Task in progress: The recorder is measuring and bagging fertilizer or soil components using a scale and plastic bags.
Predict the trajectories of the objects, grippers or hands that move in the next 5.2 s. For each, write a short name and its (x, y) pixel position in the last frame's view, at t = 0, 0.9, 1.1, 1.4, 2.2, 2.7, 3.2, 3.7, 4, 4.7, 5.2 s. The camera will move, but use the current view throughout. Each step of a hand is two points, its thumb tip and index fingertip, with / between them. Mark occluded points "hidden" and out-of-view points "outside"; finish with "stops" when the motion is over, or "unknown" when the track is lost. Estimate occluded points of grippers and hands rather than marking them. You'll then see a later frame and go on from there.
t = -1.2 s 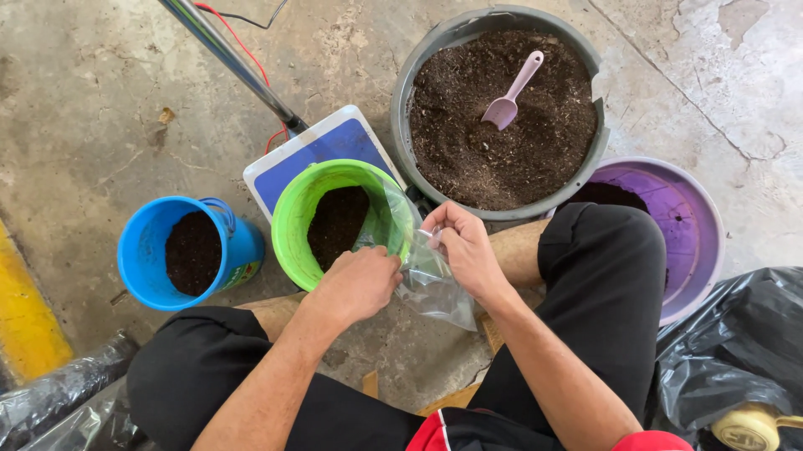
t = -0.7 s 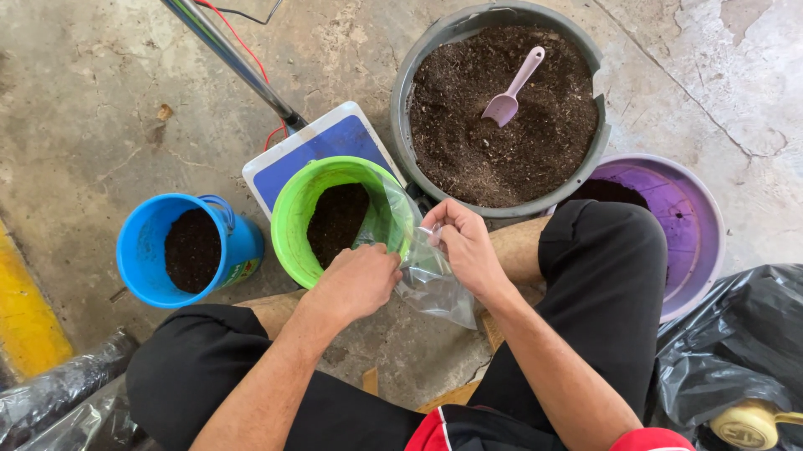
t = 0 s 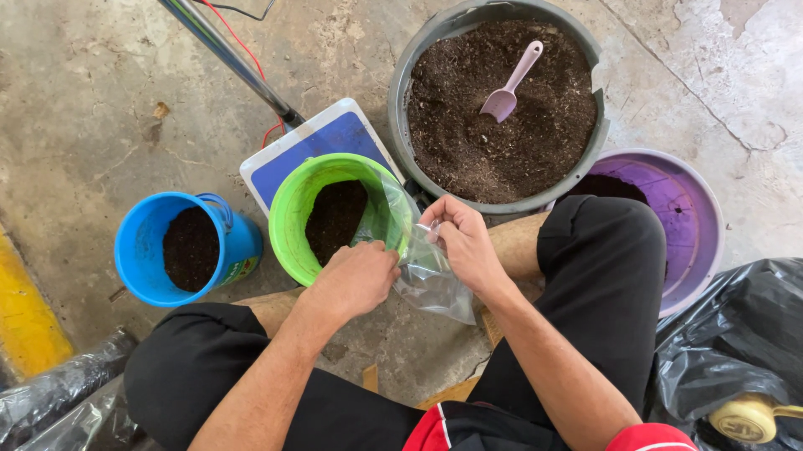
clear plastic bag: (418, 251) (416, 251) (416, 250) (416, 250) (417, 251) (418, 250) (417, 249) (418, 250) (411, 227) (395, 220) (430, 208)
left hand: (397, 272)/(386, 273) (397, 271)/(386, 271) (397, 271)/(386, 270) (396, 271)/(385, 271) (397, 272)/(386, 273) (398, 272)/(386, 273) (397, 271)/(386, 272) (397, 267)/(385, 269) (376, 212)/(383, 211) (362, 203)/(364, 220) (363, 224)/(359, 230)
right hand: (437, 228)/(425, 226) (436, 226)/(424, 223) (435, 226)/(423, 224) (435, 225)/(423, 223) (437, 229)/(424, 226) (438, 228)/(424, 225) (438, 228)/(425, 225) (439, 226)/(426, 224) (446, 208)/(441, 208) (472, 171)/(472, 200) (511, 173)/(502, 167)

